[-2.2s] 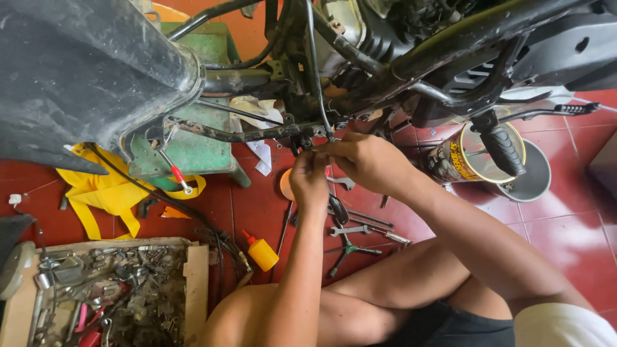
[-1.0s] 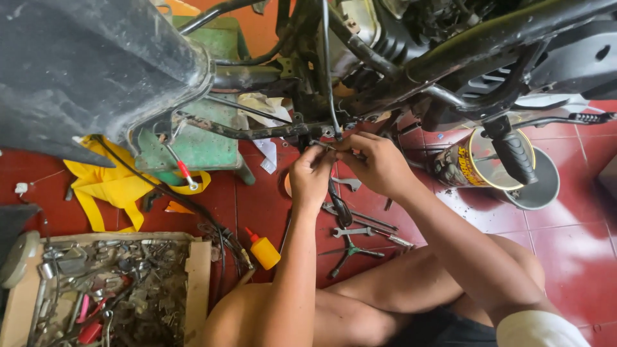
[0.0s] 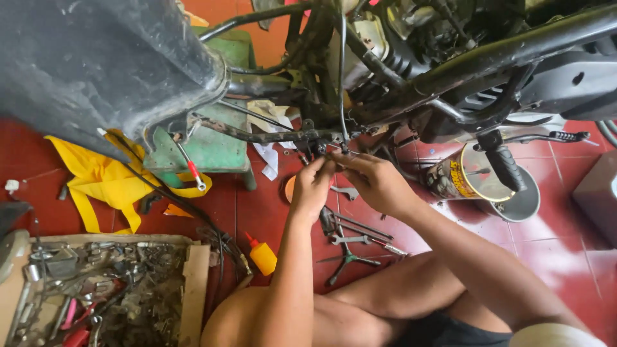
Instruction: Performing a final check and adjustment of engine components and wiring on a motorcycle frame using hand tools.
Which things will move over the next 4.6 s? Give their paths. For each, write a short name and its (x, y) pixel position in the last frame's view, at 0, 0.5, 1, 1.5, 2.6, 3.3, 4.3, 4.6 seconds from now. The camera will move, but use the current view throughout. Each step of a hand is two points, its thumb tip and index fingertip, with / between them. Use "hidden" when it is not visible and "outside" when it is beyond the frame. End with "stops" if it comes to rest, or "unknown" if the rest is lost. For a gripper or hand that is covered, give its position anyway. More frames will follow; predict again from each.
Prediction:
small silver wrench: (334, 158) (337, 151) (336, 158) (333, 151) hidden (340, 154) (342, 148) (339, 147)
left hand: (333, 161)/(343, 161) (337, 157)/(346, 156) (335, 160)/(340, 151) (336, 155)/(338, 145) (341, 165)/(345, 151) (349, 161)/(354, 155) (348, 156)/(350, 147) (349, 152)/(356, 148)
right hand: (342, 172)/(332, 159) (347, 158)/(343, 151) (343, 166)/(343, 160) (341, 161)/(340, 156) (350, 158)/(342, 158) (346, 164)/(344, 150) (345, 155)/(354, 142) (353, 148)/(351, 139)

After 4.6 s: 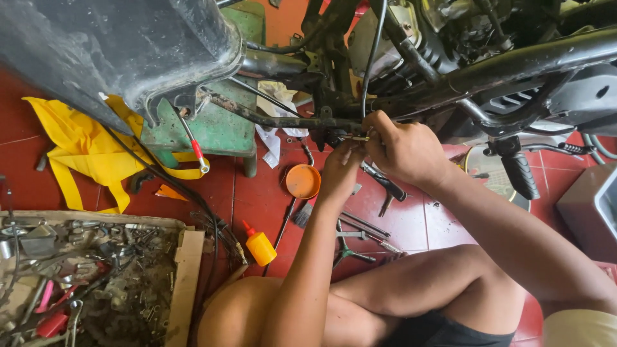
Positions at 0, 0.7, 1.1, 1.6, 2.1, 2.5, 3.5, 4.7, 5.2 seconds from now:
small silver wrench: (358, 138) hidden hidden hidden hidden hidden (340, 134) (341, 127) (344, 138)
left hand: (367, 144)/(373, 141) (348, 140)/(357, 160) (350, 146)/(365, 149) (349, 137)/(359, 137) (357, 142)/(359, 123) (360, 144)/(371, 120) (355, 140)/(351, 131) (352, 137)/(347, 128) (345, 153)/(340, 143)
right hand: (373, 140)/(373, 130) (368, 136)/(366, 124) (358, 135)/(357, 123) (369, 129)/(364, 113) (369, 122)/(372, 101) (391, 122)/(390, 106) (343, 167)/(345, 154) (335, 174)/(343, 170) (328, 165)/(335, 160)

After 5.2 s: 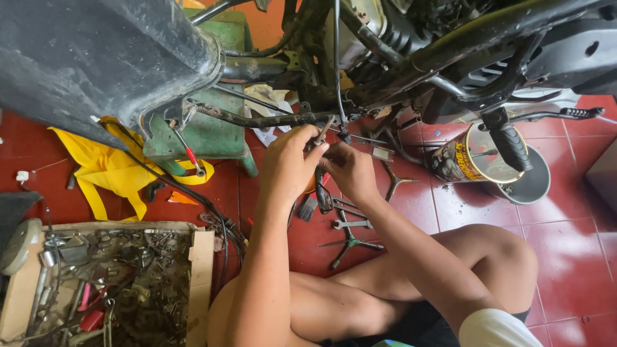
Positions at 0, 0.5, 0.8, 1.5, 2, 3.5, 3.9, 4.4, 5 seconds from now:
small silver wrench: (322, 133) (312, 138) (314, 136) (311, 129) (310, 130) (368, 133) (354, 165) (401, 154) (398, 172)
black motorcycle side stand: (320, 183) (320, 183) (320, 183) (372, 148) (370, 140) (370, 140) (370, 140) (366, 143) (365, 141)
left hand: (325, 148)/(320, 139) (315, 152)/(309, 146) (321, 151)/(319, 150) (327, 141)/(324, 138) (324, 138)/(320, 136) (327, 140)/(324, 137) (328, 138)/(326, 135) (322, 139)/(320, 136) (316, 141)/(310, 136)
right hand: (317, 160)/(324, 155) (315, 162)/(330, 161) (339, 164)/(339, 166) (411, 150)/(387, 154) (428, 156)/(405, 147) (396, 134)/(402, 132) (363, 181)/(370, 186) (401, 156)/(386, 155) (424, 166)/(412, 161)

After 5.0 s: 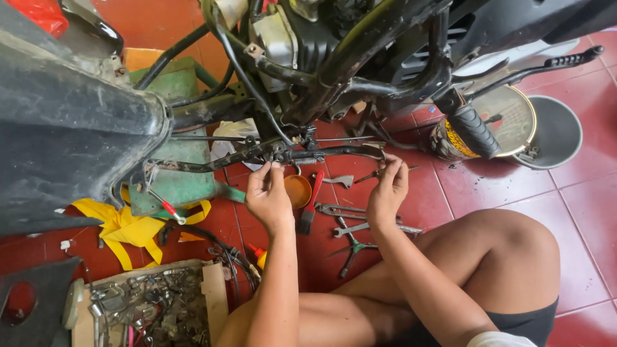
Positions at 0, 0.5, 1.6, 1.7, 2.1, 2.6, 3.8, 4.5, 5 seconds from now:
small silver wrench: (374, 174) (363, 168) (314, 188) (313, 187) (298, 172) (298, 170) (281, 174) (274, 178) (289, 184)
left hand: (276, 167)/(271, 163) (278, 167)/(273, 164) (275, 166)/(272, 162) (274, 165)/(271, 162) (274, 167)/(270, 163) (273, 172)/(258, 164) (272, 173)/(256, 169) (264, 179)/(258, 170) (266, 175)/(257, 166)
right hand: (399, 163)/(387, 159) (387, 161)/(369, 151) (325, 205)/(335, 214) (320, 203)/(329, 210) (318, 184)/(314, 175) (321, 178)/(315, 175) (290, 183)/(300, 184) (286, 194)/(285, 188) (336, 197)/(315, 203)

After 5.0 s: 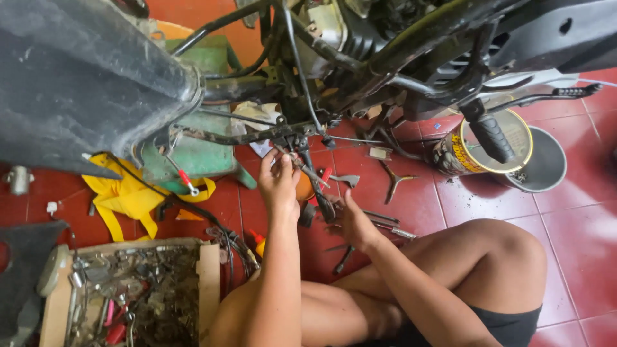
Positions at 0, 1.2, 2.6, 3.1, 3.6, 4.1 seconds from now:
small silver wrench: (306, 170) hidden (316, 152) (316, 155) (330, 156) (313, 155)
black motorcycle side stand: (316, 183) (347, 160) (351, 145) stops
left hand: (285, 157)/(277, 149) (295, 154)/(265, 147) (297, 153)/(263, 148) (299, 152)/(263, 145) (300, 150)/(262, 147) (296, 156)/(263, 149)
right hand: (347, 189)/(323, 194) (359, 173)/(361, 170) (334, 150)/(320, 148) (339, 158)/(324, 153) (350, 165)/(350, 142) (333, 156)/(319, 153)

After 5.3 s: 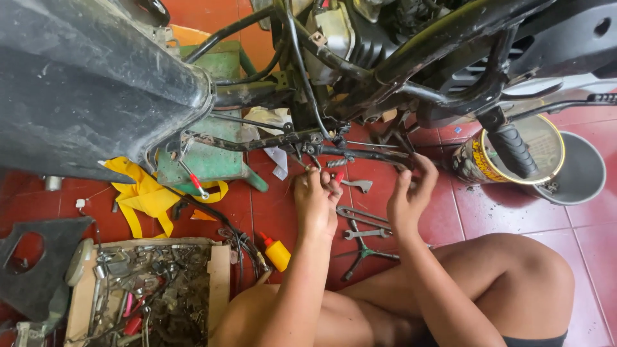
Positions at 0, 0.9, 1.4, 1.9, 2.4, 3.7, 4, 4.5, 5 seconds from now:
small silver wrench: (316, 164) (304, 160) (304, 156) (304, 155) (303, 157) (301, 155) (299, 154) (300, 154) (302, 158)
left hand: (314, 165)/(316, 172) (311, 166)/(325, 174) (309, 161)/(323, 165) (307, 162)/(322, 170) (308, 165)/(321, 171) (304, 159)/(319, 164) (303, 157)/(317, 165) (308, 152)/(316, 168) (314, 155)/(314, 171)
right hand: (408, 172)/(416, 155) (398, 155)/(395, 150) (397, 155)/(395, 147) (395, 156)/(395, 147) (396, 157)/(395, 146) (395, 156)/(396, 143) stops

